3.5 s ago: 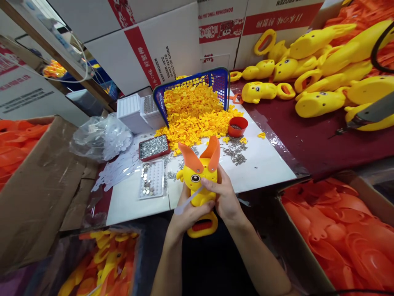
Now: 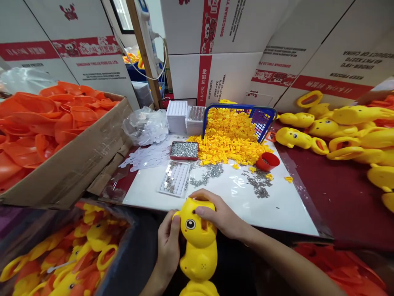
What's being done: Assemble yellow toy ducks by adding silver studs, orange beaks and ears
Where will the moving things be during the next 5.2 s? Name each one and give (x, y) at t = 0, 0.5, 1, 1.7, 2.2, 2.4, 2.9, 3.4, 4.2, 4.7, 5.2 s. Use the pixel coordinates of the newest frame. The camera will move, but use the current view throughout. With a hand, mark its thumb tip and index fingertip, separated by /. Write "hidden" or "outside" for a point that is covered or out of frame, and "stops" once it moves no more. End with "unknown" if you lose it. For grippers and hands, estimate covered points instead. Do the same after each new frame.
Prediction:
yellow toy duck body with loop handle: (199, 243) (170, 241) (173, 260) (167, 265) (170, 267) (172, 267) (180, 262) (179, 264) (169, 270) (177, 258) (201, 233)
left hand: (178, 215)/(181, 223) (160, 218)/(163, 203) (178, 234)/(180, 207) (181, 237)/(184, 214) (185, 240)/(186, 215) (184, 240)/(185, 215) (186, 239)/(187, 216) (187, 239)/(188, 214) (177, 240)/(179, 211) (175, 226)/(175, 210) (180, 209)/(178, 195)
right hand: (192, 211)/(188, 200) (168, 194)/(174, 197) (175, 158)/(171, 161) (171, 174)/(166, 176) (172, 172)/(165, 174) (172, 170)/(166, 171) (172, 169)/(166, 171) (174, 170)/(169, 174) (173, 170)/(174, 175) (174, 169)/(174, 174) (199, 194)/(193, 197)

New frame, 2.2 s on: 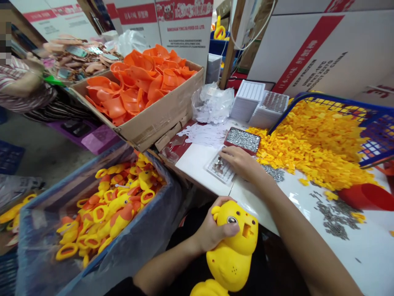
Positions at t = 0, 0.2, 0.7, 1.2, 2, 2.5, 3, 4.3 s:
yellow toy duck body with loop handle: (233, 247) (232, 248) (234, 249) (235, 250) (224, 247) (225, 240) (245, 234) (252, 250)
small silver button cells: hidden hidden hidden hidden hidden hidden (262, 196) (277, 225)
left hand: (239, 229)/(233, 205) (237, 228)/(231, 205) (237, 228)/(232, 206) (241, 229)/(236, 205) (229, 223)/(227, 198) (227, 210)/(220, 194) (237, 198)/(228, 183) (254, 215)/(242, 197)
right hand: (225, 158)/(216, 157) (225, 156)/(217, 154) (225, 156)/(217, 155) (226, 157)/(219, 159) (225, 157)/(224, 161) (227, 156)/(224, 161) (267, 195)/(260, 194) (278, 229)/(277, 225)

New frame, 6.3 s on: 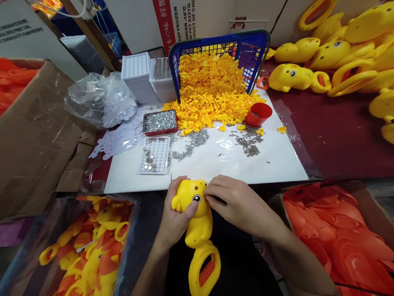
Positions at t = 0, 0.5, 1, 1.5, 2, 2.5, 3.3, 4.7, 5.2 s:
yellow toy duck body with loop handle: (198, 217) (198, 216) (196, 213) (192, 213) (190, 216) (193, 216) (209, 200) (204, 177) (210, 187)
small yellow plastic cover: hidden hidden hidden hidden hidden hidden hidden (222, 150) (221, 159)
left hand: (196, 197)/(185, 180) (196, 197)/(185, 179) (193, 194)/(181, 176) (180, 190)/(172, 173) (177, 193)/(178, 173) (190, 196)/(181, 176) (192, 187)/(190, 169) (209, 171)/(208, 155) (206, 184)/(214, 168)
right hand: (206, 195)/(204, 202) (207, 192)/(203, 199) (204, 187)/(198, 192) (200, 179)/(196, 183) (210, 172)/(205, 173) (206, 197)/(199, 204) (213, 181)/(203, 160) (226, 149)/(220, 151) (226, 160)/(221, 160)

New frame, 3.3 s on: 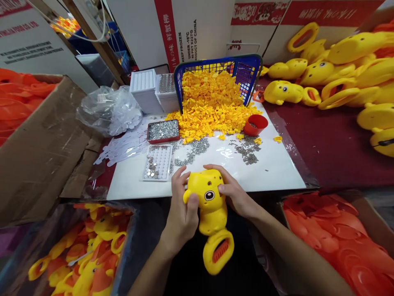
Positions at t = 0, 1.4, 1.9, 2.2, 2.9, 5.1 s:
yellow toy duck body with loop handle: (211, 207) (205, 184) (211, 194) (215, 195) (214, 196) (219, 197)
small yellow plastic cover: hidden (222, 158) (222, 167) (221, 176) hidden hidden
left hand: (195, 193)/(192, 176) (211, 178)/(209, 163) (207, 191)/(215, 176) (210, 188)/(204, 167) (207, 187)/(215, 171) (220, 173)/(228, 169)
right hand: (214, 188)/(204, 168) (226, 157)/(220, 160) (226, 168)/(221, 168) (225, 189)/(215, 183) (230, 161)/(219, 159) unknown

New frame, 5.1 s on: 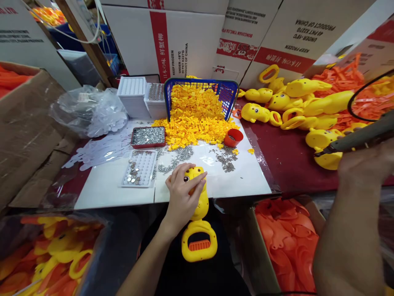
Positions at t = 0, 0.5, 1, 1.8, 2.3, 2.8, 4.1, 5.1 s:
yellow toy duck body with loop handle: (198, 201) (218, 204) stops
gray electric screwdriver: hidden (340, 141) (316, 155) (310, 158) (298, 154) (302, 164) (310, 166) (290, 158)
left hand: (201, 179)/(208, 175) (223, 182)/(227, 182) (223, 182)/(227, 181) (225, 183)/(223, 172) (224, 184)/(225, 176) (224, 183)/(226, 183) (225, 186)/(229, 182) (225, 185)/(225, 178)

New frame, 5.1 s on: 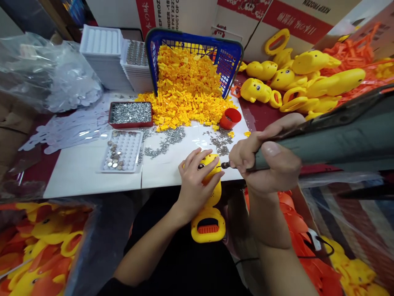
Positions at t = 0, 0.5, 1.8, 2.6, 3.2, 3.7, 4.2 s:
yellow toy duck body with loop handle: (210, 189) (209, 187) (208, 186) (204, 190) (170, 196) (175, 202) (173, 202)
gray electric screwdriver: (326, 138) (315, 139) outside stops
orange plastic beak piece: hidden hidden hidden (240, 197) (178, 162) (192, 162) (196, 182)
left hand: (220, 169)/(220, 161) (220, 170)/(219, 162) (220, 179)/(205, 152) (212, 181)/(197, 154) (180, 183)/(154, 157) (183, 189)/(165, 162) (187, 194)/(167, 167)
right hand: (262, 140)/(272, 143) (251, 160)/(259, 156) unknown

